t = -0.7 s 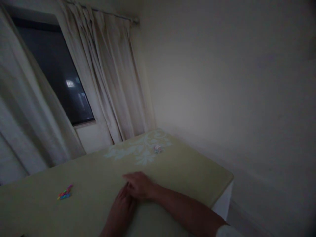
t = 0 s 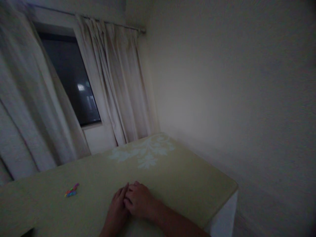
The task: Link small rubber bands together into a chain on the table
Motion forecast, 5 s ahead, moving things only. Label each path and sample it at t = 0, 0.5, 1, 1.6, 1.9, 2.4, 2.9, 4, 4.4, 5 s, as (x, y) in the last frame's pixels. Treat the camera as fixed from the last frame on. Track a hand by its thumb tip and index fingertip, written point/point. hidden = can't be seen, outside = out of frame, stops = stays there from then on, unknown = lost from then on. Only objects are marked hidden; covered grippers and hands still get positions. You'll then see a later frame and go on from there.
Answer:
small clear plastic box: hidden (131, 197) (133, 190) (122, 190) (130, 191) (111, 190) (113, 194) (124, 191) stops
left hand: (128, 198)/(129, 184) (134, 203)/(130, 189) (132, 200)/(126, 182) (122, 194)/(123, 176) (123, 198)/(134, 182) (113, 193)/(108, 178) (113, 196)/(108, 188) (140, 199)/(143, 194) (144, 190)/(144, 193) (139, 184)/(141, 186)
right hand: (123, 200)/(124, 196) (133, 209)/(130, 188) (133, 197)/(134, 178) (133, 195)/(134, 176) (130, 200)/(131, 184) (127, 201)/(125, 186) (125, 220)/(120, 209) (144, 191)/(142, 190) (146, 183)/(144, 182) (144, 177)/(145, 178)

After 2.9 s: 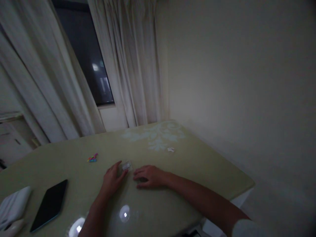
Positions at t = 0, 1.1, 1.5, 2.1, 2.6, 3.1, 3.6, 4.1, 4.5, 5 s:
small clear plastic box: (126, 167) (137, 167) stops
left hand: (125, 169)/(122, 162) (149, 176)/(151, 172) (153, 169)/(153, 171) (149, 164)/(151, 165) (148, 163)/(149, 163) (150, 162)/(149, 163) (150, 165)/(154, 165) (148, 165)/(151, 165) (148, 162)/(147, 163) (152, 167)/(154, 169)
right hand: (136, 189)/(132, 180) (153, 170)/(151, 169) (154, 163)/(153, 163) (153, 158)/(154, 159) (153, 158)/(155, 158) (153, 157)/(155, 158) (157, 158)/(157, 158) (159, 158)/(158, 158) (158, 156)/(157, 157) (153, 156)/(154, 157)

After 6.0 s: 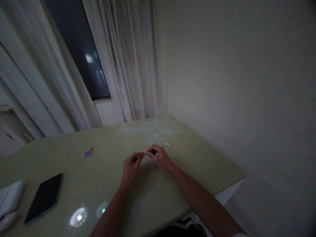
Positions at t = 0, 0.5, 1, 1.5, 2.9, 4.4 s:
left hand: (144, 154)/(144, 155) (146, 162)/(149, 160) (146, 163)/(149, 163) (145, 156)/(146, 155) stops
right hand: (146, 153)/(146, 154) (152, 150)/(152, 151) (153, 160)/(153, 159) (146, 155)/(147, 156) (146, 152)/(148, 149) (146, 154)/(146, 153)

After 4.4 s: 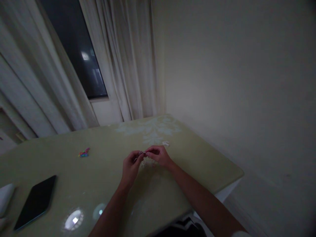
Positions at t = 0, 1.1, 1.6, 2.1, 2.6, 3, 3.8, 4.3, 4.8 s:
bunch of pastel rubber bands: (142, 153) (142, 153) (143, 154) (143, 153) (142, 154) (144, 155) (141, 165) stops
left hand: (144, 154)/(143, 154) (143, 154)/(142, 154) (145, 156)/(145, 155) (144, 155)/(143, 154) (145, 156)/(143, 156) (146, 158)/(145, 157) (141, 169)/(142, 171) (141, 166)/(142, 173) (139, 166)/(141, 172)
right hand: (145, 155)/(145, 153) (145, 154)/(147, 151) (145, 155)/(148, 152) (146, 154)/(147, 153) (151, 156)/(154, 156) (144, 162)/(142, 154) (143, 163)/(141, 162) (145, 162)/(144, 164) (144, 165)/(144, 164)

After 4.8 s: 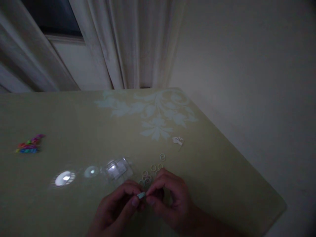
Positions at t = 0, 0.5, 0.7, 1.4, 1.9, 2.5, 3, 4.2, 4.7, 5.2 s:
bunch of pastel rubber bands: (141, 196) (142, 198) (142, 198) (145, 203) (148, 206) (150, 211) (148, 208) (137, 189) (137, 188) (140, 188)
left hand: (138, 196)/(141, 204) (139, 198)/(142, 206) (139, 198)/(143, 205) (141, 202)/(146, 207) (144, 204)/(146, 212) (146, 209)/(148, 218) (144, 205)/(147, 214) (135, 192)/(136, 199) (135, 193)/(134, 197) (139, 194)/(138, 198)
right hand: (148, 200)/(148, 197) (147, 202)/(148, 200) (146, 204)/(147, 199) (152, 208)/(154, 207) (152, 207)/(157, 207) (156, 210)/(159, 207) (154, 214)/(158, 210) (160, 190)/(157, 189) (155, 206)/(154, 200) (152, 205)/(151, 200)

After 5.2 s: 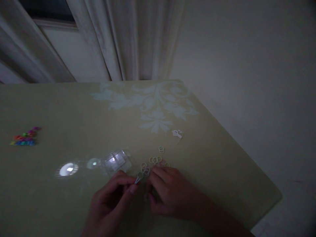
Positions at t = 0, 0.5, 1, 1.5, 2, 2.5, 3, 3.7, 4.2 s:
bunch of pastel rubber bands: (138, 179) (144, 189) (140, 187) (138, 183) (140, 183) (132, 181) (133, 181) (136, 188) (136, 183)
left hand: (138, 185)/(136, 189) (145, 194)/(143, 197) (141, 191)/(138, 196) (140, 186)/(139, 190) (140, 189)/(140, 191) (134, 183)/(131, 185) (136, 184)/(132, 186) (142, 192)/(139, 194) (141, 189)/(139, 189)
right hand: (150, 195)/(150, 190) (150, 193)/(151, 191) (146, 174)/(147, 171) (148, 182)/(150, 180) (146, 188)/(148, 185) (141, 176)/(139, 170) (144, 176)/(143, 175) (146, 189)/(146, 186) (149, 183)/(150, 180)

